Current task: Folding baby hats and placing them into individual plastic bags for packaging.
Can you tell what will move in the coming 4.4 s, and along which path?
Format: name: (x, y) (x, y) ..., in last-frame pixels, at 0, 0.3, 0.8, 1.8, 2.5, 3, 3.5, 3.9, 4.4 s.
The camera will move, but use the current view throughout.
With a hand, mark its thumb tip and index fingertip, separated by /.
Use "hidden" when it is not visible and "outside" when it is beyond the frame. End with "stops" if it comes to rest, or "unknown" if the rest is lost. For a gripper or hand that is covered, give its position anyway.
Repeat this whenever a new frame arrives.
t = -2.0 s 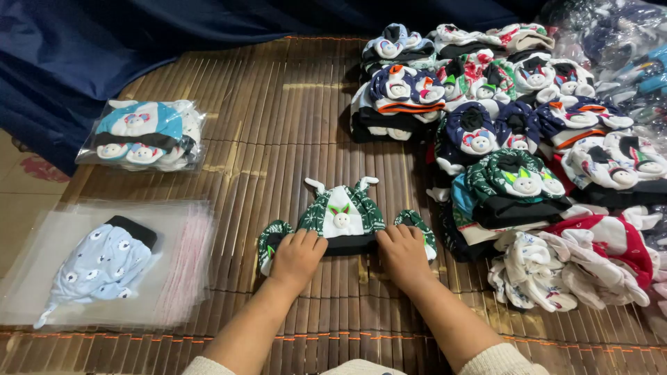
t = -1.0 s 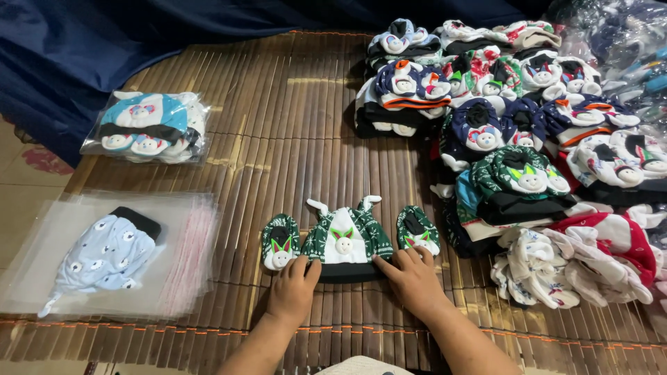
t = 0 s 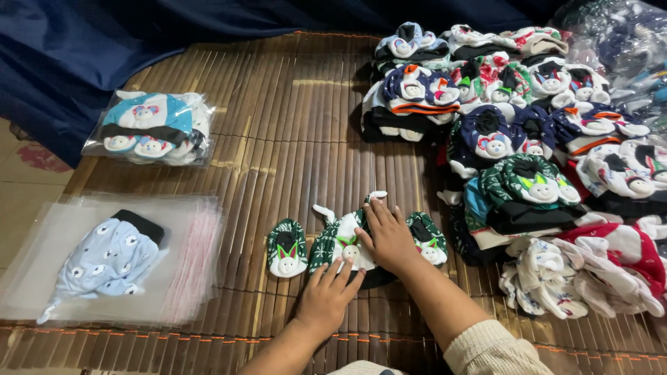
green baby bootie: (427, 239) (427, 239) (421, 236) (431, 252) (363, 274) (374, 271) (379, 276) (382, 278) hidden
left hand: (350, 291)/(361, 269) (349, 290)/(361, 268) (349, 292)/(362, 268) (352, 273)/(354, 264) (344, 248)/(346, 243) (358, 258)/(359, 248) (353, 274)/(355, 266) (343, 278)/(347, 267) (337, 281)/(339, 269)
right hand: (358, 232)/(369, 204) (360, 230)/(370, 200) (407, 266)/(415, 228) (451, 252)/(437, 241) (366, 308)/(355, 285) (373, 294)/(369, 272) (385, 291)/(380, 270) (381, 296)/(382, 274) (368, 270)/(369, 255)

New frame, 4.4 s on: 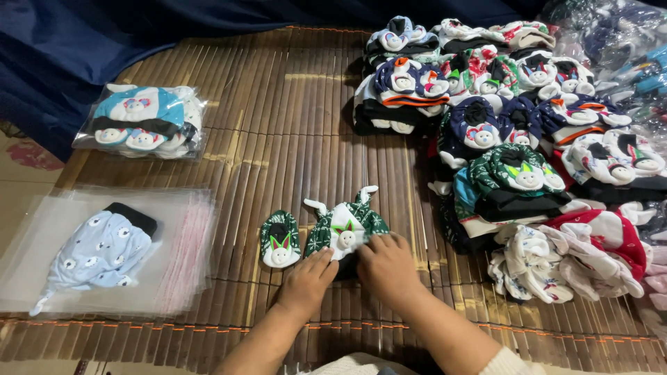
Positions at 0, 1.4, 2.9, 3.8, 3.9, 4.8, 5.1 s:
green and white baby hat: (347, 234) (334, 241) (350, 236) stops
green baby bootie: (279, 240) (352, 234) (340, 272) (342, 278) stops
left hand: (331, 274)/(333, 261) (333, 276)/(336, 262) (325, 268)/(331, 255) (321, 277)/(324, 264) (319, 275)/(322, 263) (320, 279)/(320, 273) (322, 281)/(324, 271)
right hand: (361, 262)/(362, 247) (372, 237)/(360, 218) (344, 285)/(339, 266) (383, 284)/(368, 268) (389, 285)/(375, 269) (352, 296)/(344, 280) (384, 287)/(375, 268)

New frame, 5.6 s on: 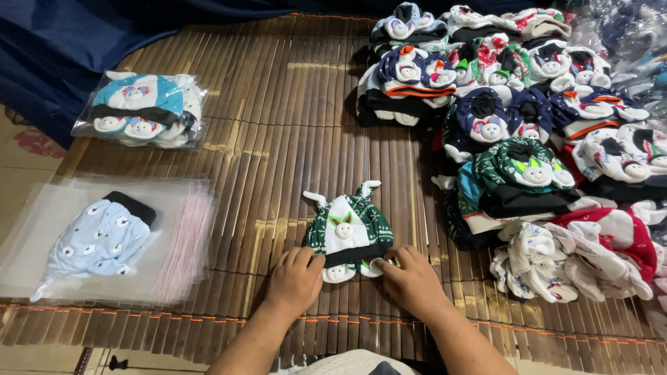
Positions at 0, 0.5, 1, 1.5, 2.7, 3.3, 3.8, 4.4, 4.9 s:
left hand: (319, 270)/(321, 259) (316, 271)/(315, 264) (316, 259)/(318, 241) (312, 263)/(318, 248) (327, 275)/(329, 265) (348, 237)/(340, 211) (348, 241)/(339, 210) (346, 244)/(335, 210) (326, 248)/(314, 224)
right hand: (387, 278)/(377, 261) (396, 263)/(391, 246) (396, 268)/(394, 252) (392, 268)/(391, 256) (389, 267)/(390, 253) (358, 240)/(358, 216) (356, 248)/(359, 216) (349, 232)/(358, 202) (377, 244)/(386, 218)

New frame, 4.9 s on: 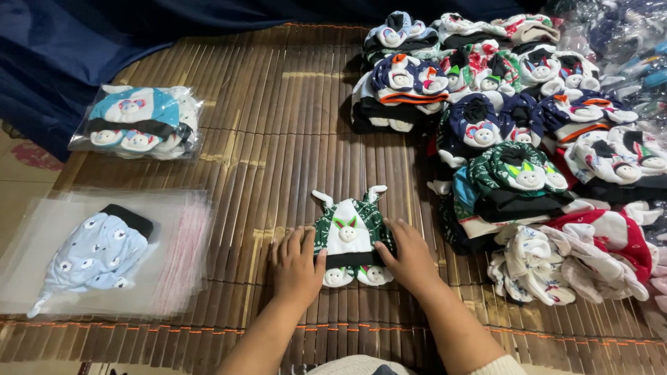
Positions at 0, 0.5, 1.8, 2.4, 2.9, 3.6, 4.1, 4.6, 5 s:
left hand: (326, 252)/(313, 229) (320, 254)/(303, 259) (347, 269)/(345, 233) (345, 270)/(348, 234) (343, 270)/(354, 236) (340, 265)/(337, 222) (336, 267)/(341, 223) (341, 271)/(340, 231) (341, 269)/(338, 231)
right hand: (377, 247)/(385, 221) (382, 253)/(395, 245) (362, 266)/(365, 257) (360, 269)/(361, 260) (362, 272)/(363, 261) (368, 268)/(367, 260) (359, 256)/(364, 229) (334, 233)/(336, 210) (335, 227)/(336, 200)

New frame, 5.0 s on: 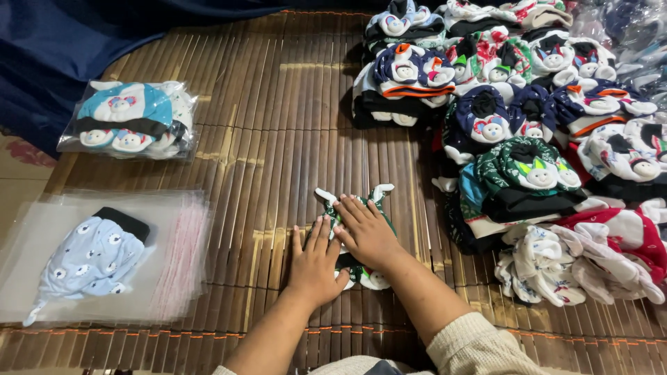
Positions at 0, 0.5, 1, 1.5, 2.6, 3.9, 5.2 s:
clear plastic bag: hidden hidden hidden hidden (134, 248) (125, 255) (256, 259)
left hand: (342, 272)/(338, 234) (340, 271)/(338, 226) (326, 260)/(306, 230) (313, 258)/(301, 263) (169, 281)/(164, 271) (192, 278)/(165, 260) (211, 263)/(180, 249)
right hand: (336, 230)/(336, 202) (347, 256)/(353, 221) (384, 256)/(387, 240) (391, 266)/(401, 267) (366, 249)/(376, 249) (197, 267)/(188, 263) (332, 274)/(322, 261)

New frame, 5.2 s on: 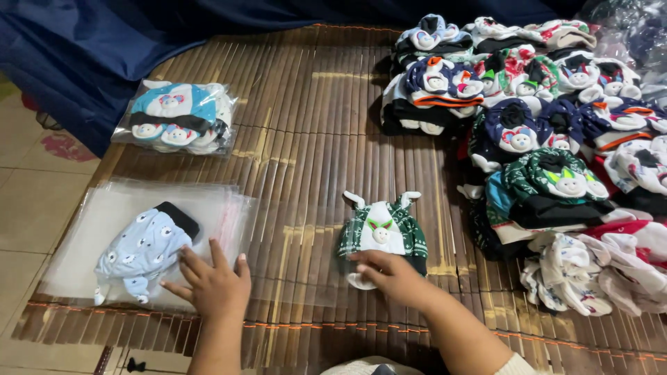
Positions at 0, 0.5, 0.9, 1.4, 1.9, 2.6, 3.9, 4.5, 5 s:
green and white baby hat: (382, 233) (378, 235) (375, 237) (410, 245) (408, 244) (398, 240) (402, 235) (403, 234) (410, 230)
green baby bootie: hidden (402, 279) (399, 280) (448, 275) (443, 280) hidden hidden hidden hidden
green baby bootie: (361, 279) (364, 277) (363, 279) (414, 286) (412, 286) hidden hidden hidden hidden
clear plastic bag: (287, 253) (293, 253) (291, 252) (298, 241) (301, 229) (303, 236) (303, 226) (302, 221) (303, 219)
left hand: (241, 256)/(212, 241) (295, 256)/(275, 234) (337, 278)/(319, 244) (345, 275)/(328, 242) (351, 265)/(335, 237) (355, 281)/(354, 249) (350, 269)/(351, 253) (338, 264)/(339, 254) (332, 255)/(330, 250)
right hand: (360, 271)/(350, 258) (400, 249)/(426, 250) (398, 254)/(415, 244) (442, 251)/(451, 232) (419, 261)/(450, 233) (381, 276)/(378, 248) (396, 280)/(393, 266) (400, 278)/(395, 264) (418, 273)/(414, 255)

